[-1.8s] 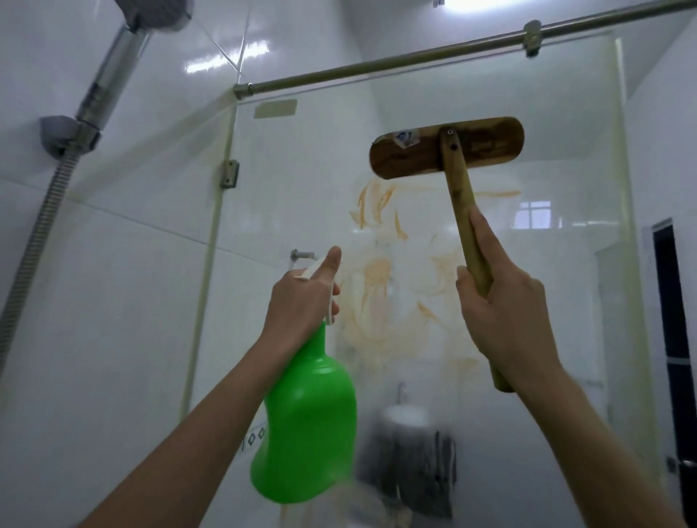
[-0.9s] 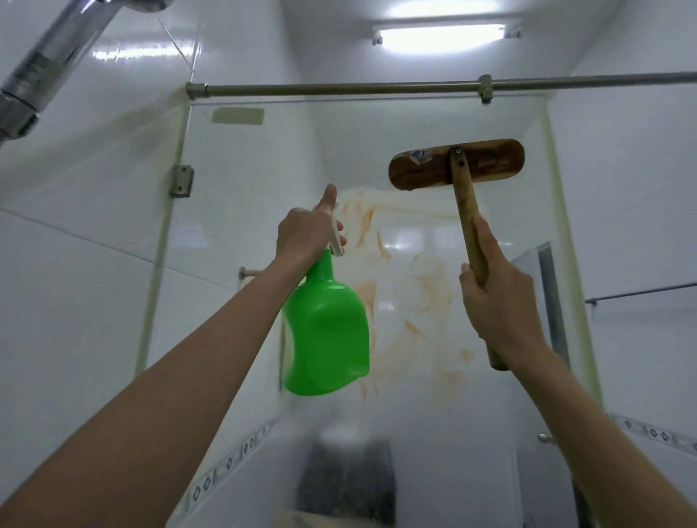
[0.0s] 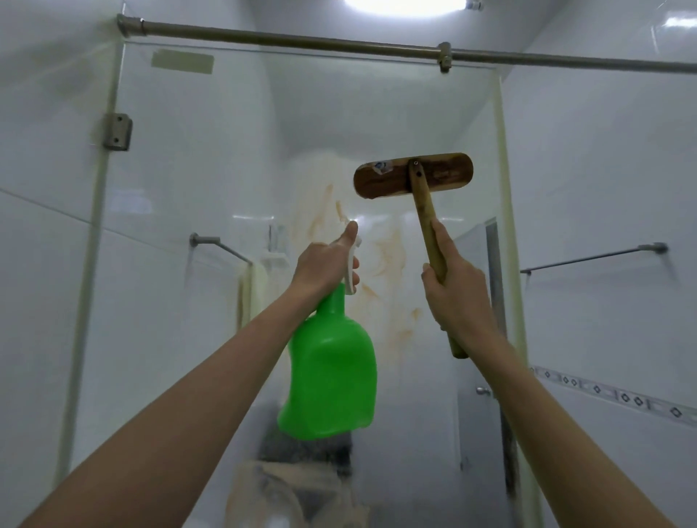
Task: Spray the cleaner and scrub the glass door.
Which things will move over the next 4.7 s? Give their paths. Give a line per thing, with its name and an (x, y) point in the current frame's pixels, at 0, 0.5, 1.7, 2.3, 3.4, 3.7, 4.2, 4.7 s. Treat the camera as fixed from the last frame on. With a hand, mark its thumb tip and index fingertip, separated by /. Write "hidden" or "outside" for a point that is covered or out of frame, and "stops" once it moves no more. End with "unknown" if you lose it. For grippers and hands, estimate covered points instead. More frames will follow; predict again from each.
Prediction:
green spray bottle: (332, 361) (321, 420) (292, 337) (252, 375) (118, 421) (91, 463) outside outside
wooden long-handled scrub brush: (425, 209) (407, 226) (426, 211) (387, 201) (278, 174) (266, 284) (276, 271) (325, 305)
left hand: (355, 221)/(361, 261) (347, 266)/(352, 313) (302, 194)/(317, 231) (263, 221)/(283, 260) (123, 245)/(160, 279) (103, 275)/(140, 305) (107, 324)/(147, 356) (157, 346)/(189, 372)
right hand: (426, 261)/(439, 214) (408, 278)/(421, 234) (423, 254)/(438, 214) (389, 241)/(400, 206) (282, 214)/(286, 168) (267, 339)/(273, 284) (277, 329)/(290, 279) (322, 372)/(341, 320)

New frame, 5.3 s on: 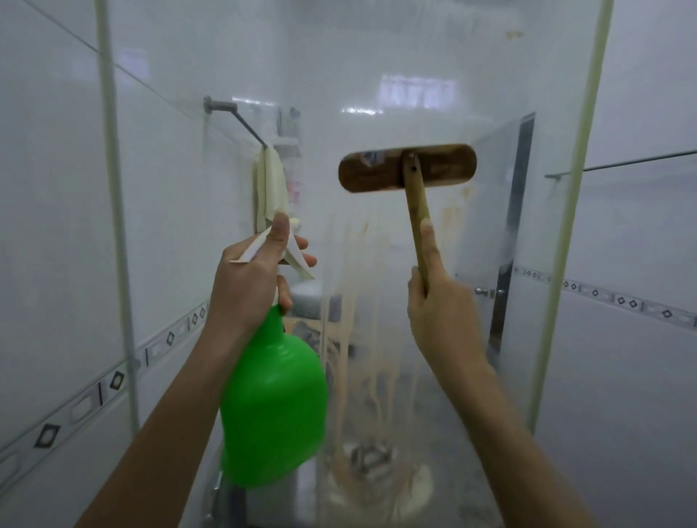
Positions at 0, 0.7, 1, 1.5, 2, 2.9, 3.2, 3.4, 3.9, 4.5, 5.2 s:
green spray bottle: (274, 389) (321, 416) (342, 418) (363, 411) (366, 345) (357, 258) (324, 228) (297, 243) (268, 342) (253, 479) outside
wooden long-handled scrub brush: (417, 202) (467, 248) (486, 292) (519, 235) (544, 100) (506, 89) (492, 19) (451, 8) (416, 100) (361, 290) (338, 352)
left hand: (279, 210)/(306, 242) (327, 242)/(348, 269) (350, 247)/(369, 274) (375, 247)/(392, 273) (371, 187)/(390, 215) (347, 59)/(372, 107) (313, 10)/(340, 75) (290, 32)/(322, 91) (257, 165)/(285, 194) (253, 323)/(270, 364) (250, 378)/(263, 417)
right hand: (411, 268)/(438, 215) (457, 309)/(484, 258) (473, 361)/(499, 310) (503, 293)/(530, 246) (527, 157)/(556, 108) (501, 135)/(519, 75) (491, 69)/(508, 8) (453, 62)/outside (407, 164)/(432, 103) (353, 361)/(372, 315) (346, 430)/(357, 382)

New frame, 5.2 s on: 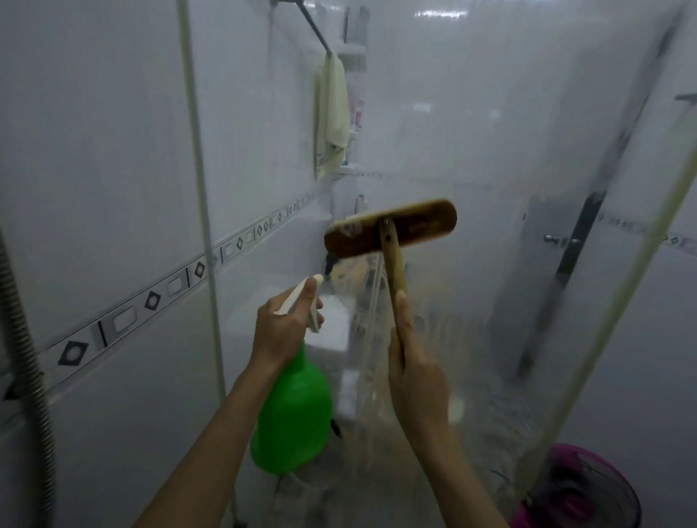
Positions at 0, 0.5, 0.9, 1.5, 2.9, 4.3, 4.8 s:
green spray bottle: (294, 400) (282, 424) (275, 436) (242, 434) (328, 424) (408, 408) (352, 405)
wooden long-handled scrub brush: (393, 261) (385, 304) (374, 305) (333, 292) (473, 281) (609, 278) (483, 305)
left hand: (309, 275)/(319, 311) (287, 301)/(305, 327) (263, 315)/(286, 324) (236, 312)/(261, 323) (332, 309)/(352, 323) (420, 301)/(435, 302) (352, 299)/(370, 310)
right hand: (393, 331)/(408, 292) (387, 375)/(398, 333) (376, 373)/(387, 333) (354, 369)/(356, 319) (458, 348)/(482, 313) (568, 342)/(608, 315) (471, 371)/(496, 337)

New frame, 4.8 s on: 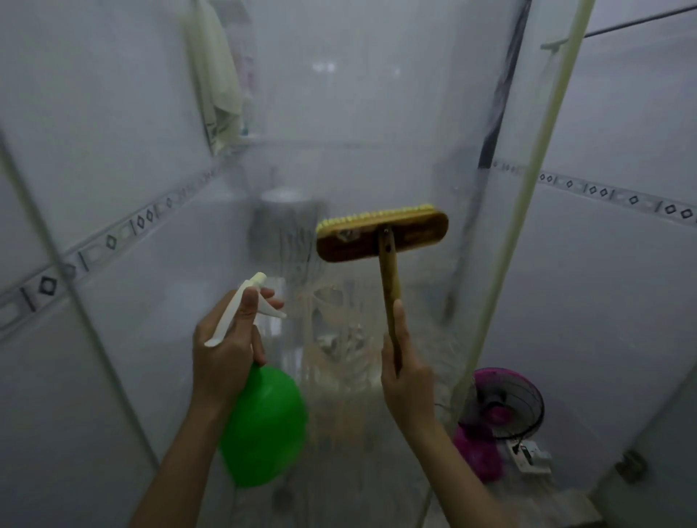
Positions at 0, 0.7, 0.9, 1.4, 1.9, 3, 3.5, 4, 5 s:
green spray bottle: (264, 406) (233, 433) (226, 444) (231, 440) (251, 450) (272, 490) (232, 491) outside outside
wooden long-handled scrub brush: (389, 268) (338, 167) (365, 149) (361, 253) (358, 242) (350, 277) (340, 348) (249, 335) (311, 386)
left hand: (245, 289)/(271, 297) (211, 315)/(240, 321) (206, 325)/(231, 327) (209, 326)/(234, 330) (232, 332)/(254, 337) (288, 358)/(299, 390) (232, 367)/(253, 384) (164, 401)/(196, 402) (158, 396)/(193, 402)
right hand: (387, 336)/(404, 298) (336, 229)/(326, 237) (354, 193)/(337, 219) (351, 271)/(347, 309) (353, 267)/(351, 302) (345, 302)/(347, 336) (337, 370)/(335, 399) (260, 365)/(274, 379) (313, 420)/(320, 432)

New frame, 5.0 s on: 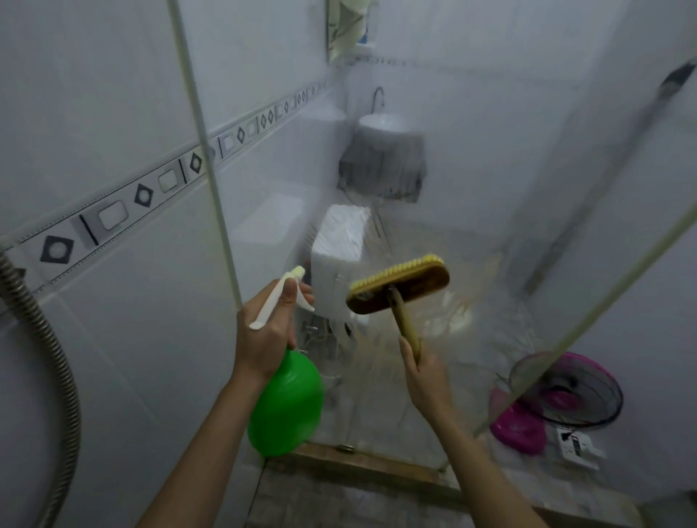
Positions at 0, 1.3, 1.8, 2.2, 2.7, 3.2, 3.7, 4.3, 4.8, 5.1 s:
green spray bottle: (288, 386) (395, 403) (392, 451) (370, 433) (352, 421) (332, 414) (316, 440) (287, 456) (280, 460) (287, 460)
wooden long-handled scrub brush: (402, 312) (549, 335) (500, 343) (480, 330) (458, 347) (434, 330) (409, 331) (373, 389) (347, 369) (380, 390)
left hand: (285, 278)/(308, 293) (405, 298)/(422, 314) (388, 339)/(402, 350) (376, 344)/(389, 351) (358, 366)/(369, 374) (336, 361)/(351, 359) (316, 381)/(332, 386) (284, 397)/(302, 402) (271, 401)/(288, 405) (283, 402)/(301, 408)
right hand: (399, 342)/(401, 355) (539, 351)/(529, 382) (495, 364)/(490, 388) (470, 340)/(469, 341) (450, 353)/(454, 345) (425, 336)/(433, 327) (402, 339)/(409, 332) (367, 398)/(372, 397) (344, 377)/(351, 378) (376, 400)/(382, 402)

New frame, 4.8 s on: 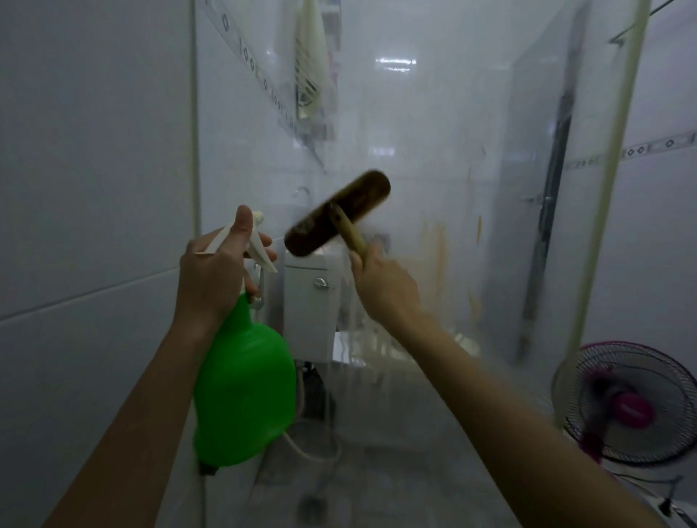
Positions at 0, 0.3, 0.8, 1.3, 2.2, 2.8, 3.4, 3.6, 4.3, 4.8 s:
green spray bottle: (245, 373) (259, 379) (319, 376) (372, 349) (436, 417) (403, 473) outside outside outside outside
wooden long-handled scrub brush: (353, 237) (403, 285) (439, 241) (510, 163) (552, 266) (505, 366) (461, 340) (462, 375) (449, 288) (383, 333)
left hand: (240, 201)/(268, 232) (260, 219)/(288, 255) (326, 226)/(346, 249) (375, 202)/(396, 228) (436, 283)/(451, 302) (396, 349)/(408, 372) (384, 384)/(407, 425) (366, 383)/(407, 406) (311, 385)/(336, 399) (259, 402)/(286, 412)
right hand: (350, 251)/(359, 262) (401, 301)/(409, 312) (435, 256)/(441, 270) (502, 169)/(498, 189) (544, 275)/(533, 291) (501, 382)/(499, 389) (456, 352)/(458, 361) (461, 390)/(465, 394) (442, 293)/(443, 307) (379, 350)/(384, 358)

